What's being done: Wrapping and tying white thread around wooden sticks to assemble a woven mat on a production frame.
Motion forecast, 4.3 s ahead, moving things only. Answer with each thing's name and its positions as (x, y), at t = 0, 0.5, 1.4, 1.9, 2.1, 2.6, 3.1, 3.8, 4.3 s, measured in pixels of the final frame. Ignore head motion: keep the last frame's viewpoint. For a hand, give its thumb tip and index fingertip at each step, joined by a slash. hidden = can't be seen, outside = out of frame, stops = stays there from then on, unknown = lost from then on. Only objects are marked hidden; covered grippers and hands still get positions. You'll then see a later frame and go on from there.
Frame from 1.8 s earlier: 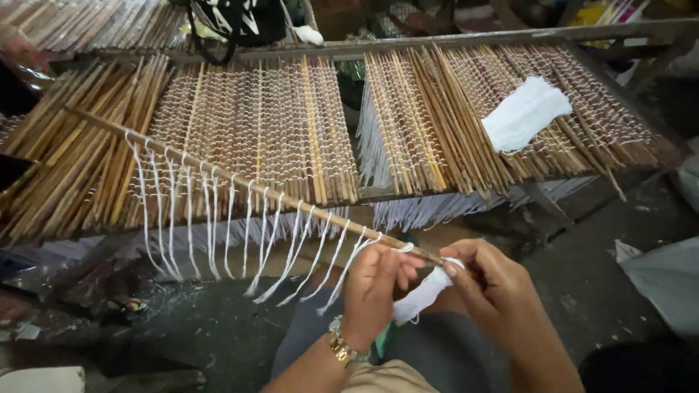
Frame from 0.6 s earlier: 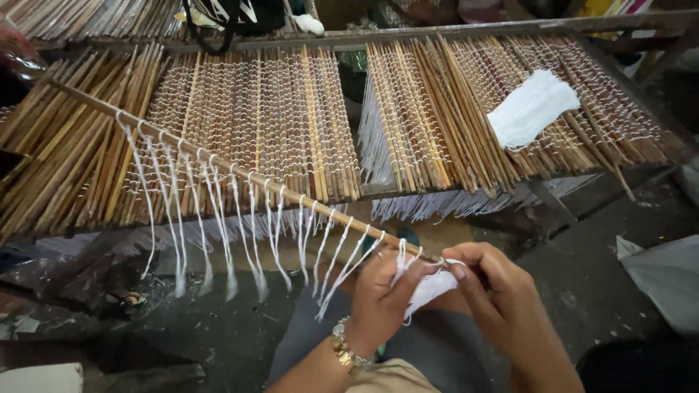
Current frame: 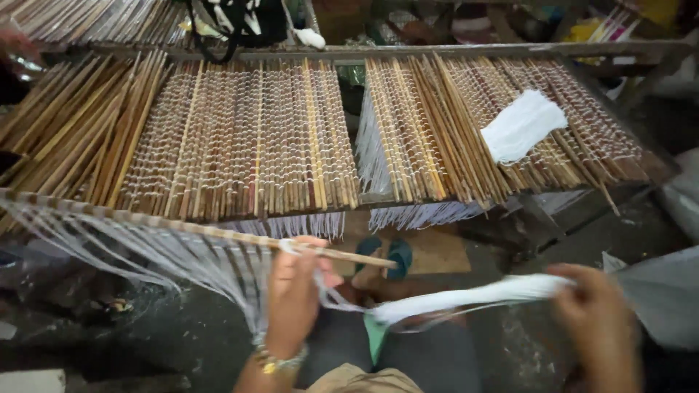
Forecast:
wooden stick with many white threads: (191, 228) (164, 249) (241, 194) (234, 186) (231, 185) (272, 157) (452, 25) outside (435, 25)
bundle of white threads: (475, 296) (462, 315) (440, 347) stops
left hand: (314, 251)/(324, 245) (294, 261)/(313, 253) (384, 269)/(396, 270) (387, 273)/(390, 266) (387, 268)/(394, 271) (374, 243)/(383, 272) (360, 292)/(369, 305) (364, 295)/(372, 304) (367, 295)/(373, 305)
right hand: (561, 296)/(551, 275) (433, 332)/(432, 332) (437, 279)/(415, 254) (442, 280)/(429, 262) (436, 279)/(426, 264) (465, 263)/(446, 237) (569, 95)/(580, 87) (488, 31)/(480, 20) (473, 84)/(474, 70)

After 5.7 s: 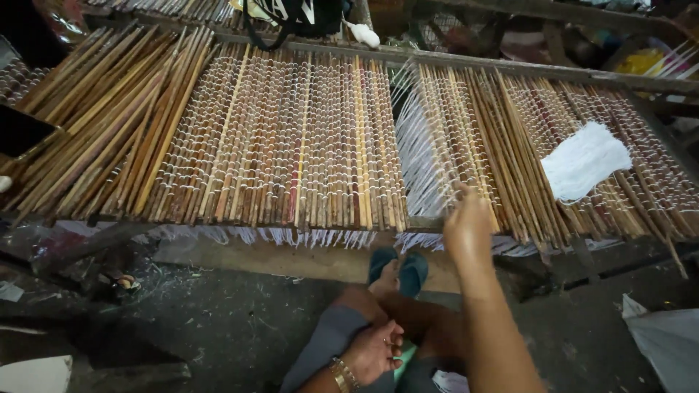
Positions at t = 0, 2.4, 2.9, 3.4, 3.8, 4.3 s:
bundle of white threads: (451, 383) (451, 383) (463, 390) (434, 337) (469, 334) (522, 374)
thin wooden stick: hidden outside outside (563, 349) (482, 321) (512, 330)
left hand: (393, 320)/(399, 332) (428, 387)/(436, 361) (424, 376)/(431, 356) (438, 314)/(436, 300) (420, 298)/(435, 304) (537, 366)/(537, 354)

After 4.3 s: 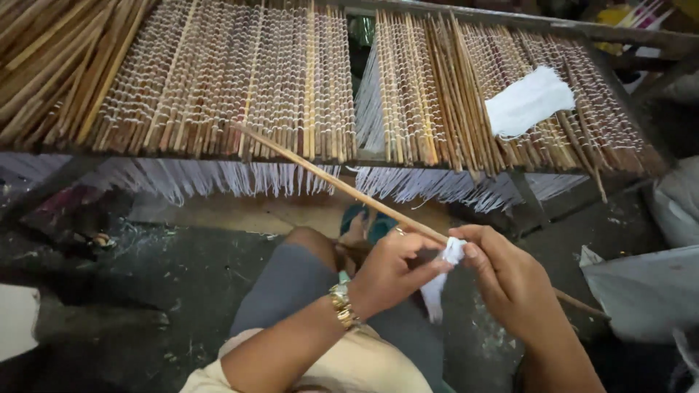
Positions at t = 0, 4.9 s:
bundle of white threads: (439, 275) (425, 272)
thin wooden stick: (421, 227) (413, 207)
left hand: (437, 253)/(442, 247) (409, 231)/(418, 223)
right hand: (470, 249)/(454, 241) (464, 237)/(460, 224)

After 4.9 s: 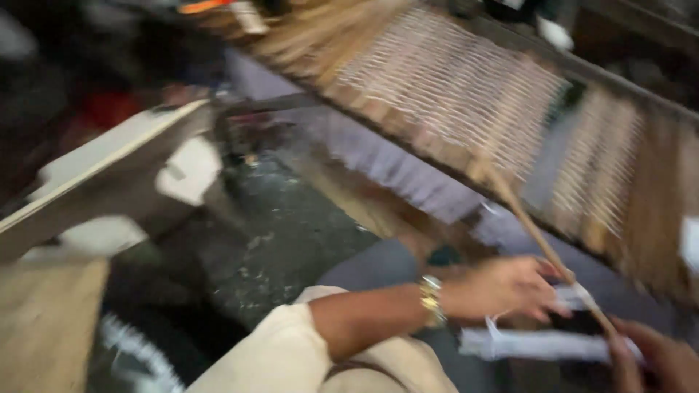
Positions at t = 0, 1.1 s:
thin wooden stick: (568, 278) (588, 311)
left hand: (552, 297)/(564, 296) (540, 269)/(535, 265)
right hand: (617, 339)/(618, 324) (615, 346)/(617, 343)

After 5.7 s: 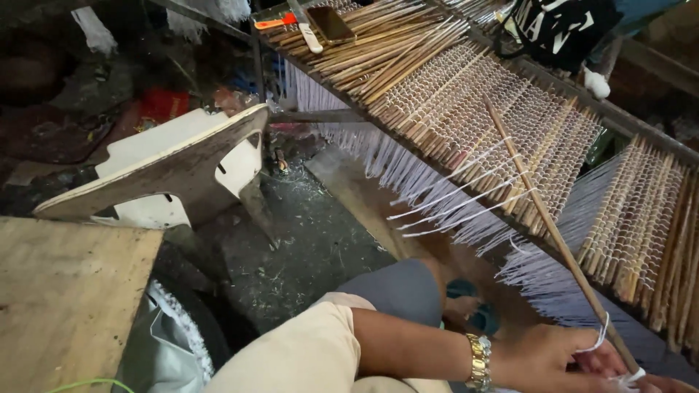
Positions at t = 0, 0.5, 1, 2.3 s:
bundle of white threads: (627, 382) outside outside hidden
left hand: (605, 375)/(618, 370) (596, 324)/(605, 347) outside unknown

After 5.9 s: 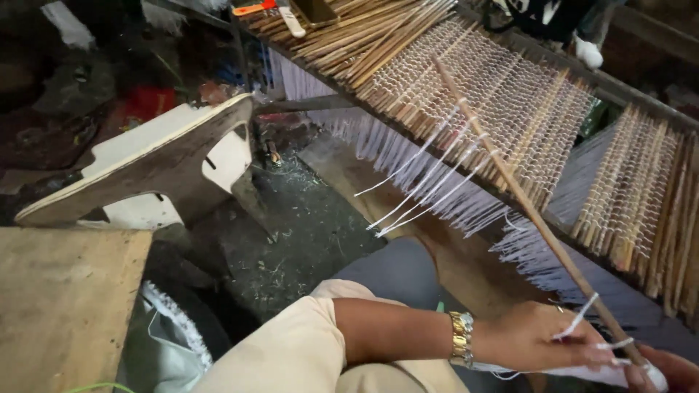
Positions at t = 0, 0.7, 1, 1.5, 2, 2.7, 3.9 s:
bundle of white threads: (601, 374) (591, 374) (611, 367) (581, 359) (576, 375) (594, 384) (609, 391)
thin wooden stick: (568, 265) (542, 248) (548, 241) (551, 249) (544, 250) (560, 259) (583, 258)
left hand: (595, 352)/(607, 357) (600, 369)/(596, 361) (611, 374)/(596, 359) (587, 314)/(582, 330) (583, 325)/(577, 312) (562, 275)/(566, 286) (517, 191)/(511, 208)
right hand: (629, 368)/(633, 347) (662, 375)/(636, 356) (657, 376)/(636, 352) (641, 370)/(635, 357) (629, 358)/(633, 371) (662, 377)/(644, 338) (687, 375)/(688, 361)

